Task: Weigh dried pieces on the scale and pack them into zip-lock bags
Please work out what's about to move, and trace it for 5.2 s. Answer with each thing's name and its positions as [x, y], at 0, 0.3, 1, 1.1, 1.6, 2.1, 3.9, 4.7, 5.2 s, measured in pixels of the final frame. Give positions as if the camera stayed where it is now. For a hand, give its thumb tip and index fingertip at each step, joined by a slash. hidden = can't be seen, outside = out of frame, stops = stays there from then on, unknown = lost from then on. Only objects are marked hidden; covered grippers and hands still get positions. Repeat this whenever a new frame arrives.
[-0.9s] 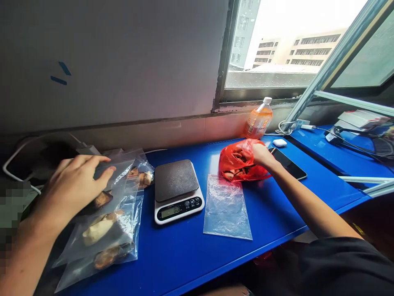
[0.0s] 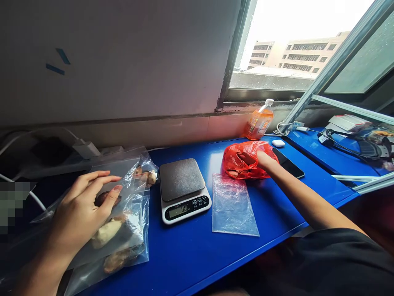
bunch of brown dried pieces: hidden hidden [314, 164] [290, 167] [177, 181] stops
left hand: [116, 186]/[119, 181] [115, 186]/[118, 181] [116, 189]/[119, 183] [119, 190]/[122, 185] [125, 192]/[131, 187] [129, 193]/[132, 188] [139, 193]/[142, 188] [136, 193]/[140, 188] [135, 192]/[137, 187]

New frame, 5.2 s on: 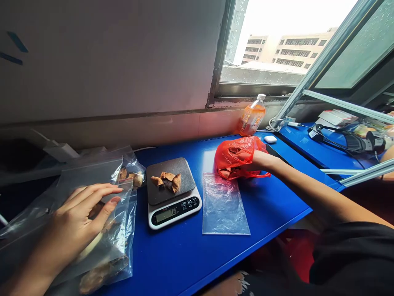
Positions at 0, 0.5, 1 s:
right hand: [239, 167]/[235, 167] [246, 152]/[246, 148] [223, 173]/[219, 163]

